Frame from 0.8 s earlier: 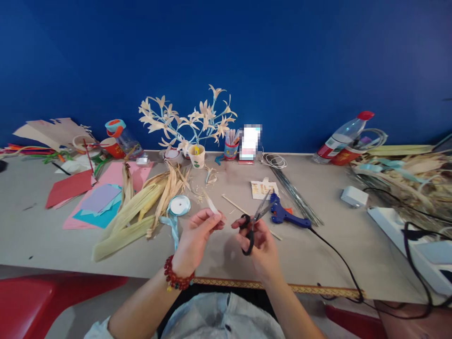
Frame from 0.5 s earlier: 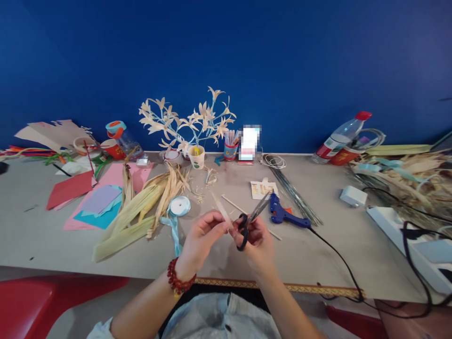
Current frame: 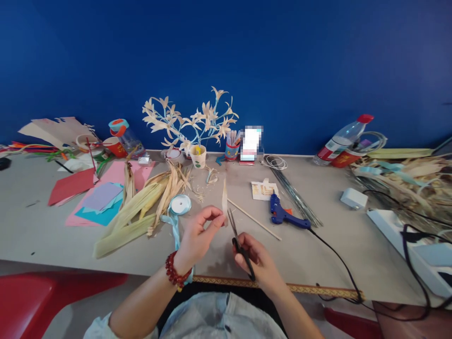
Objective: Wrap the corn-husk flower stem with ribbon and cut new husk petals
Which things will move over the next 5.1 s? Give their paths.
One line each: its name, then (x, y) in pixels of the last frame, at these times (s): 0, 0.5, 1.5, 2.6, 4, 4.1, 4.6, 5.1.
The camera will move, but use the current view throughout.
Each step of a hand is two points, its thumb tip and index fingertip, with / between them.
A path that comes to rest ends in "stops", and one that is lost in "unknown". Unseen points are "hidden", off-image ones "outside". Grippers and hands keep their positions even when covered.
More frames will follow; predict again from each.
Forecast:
pale corn-husk petal: (225, 202) (228, 201) (225, 200) (226, 201) (219, 214) (217, 212) (220, 215) (221, 214)
right hand: (235, 253)/(240, 251) (232, 255)/(241, 254) (229, 252)/(238, 253) (229, 252)/(243, 254) (229, 245)/(234, 243) (228, 253)/(235, 251) (229, 256)/(239, 255) (228, 255)/(241, 255)

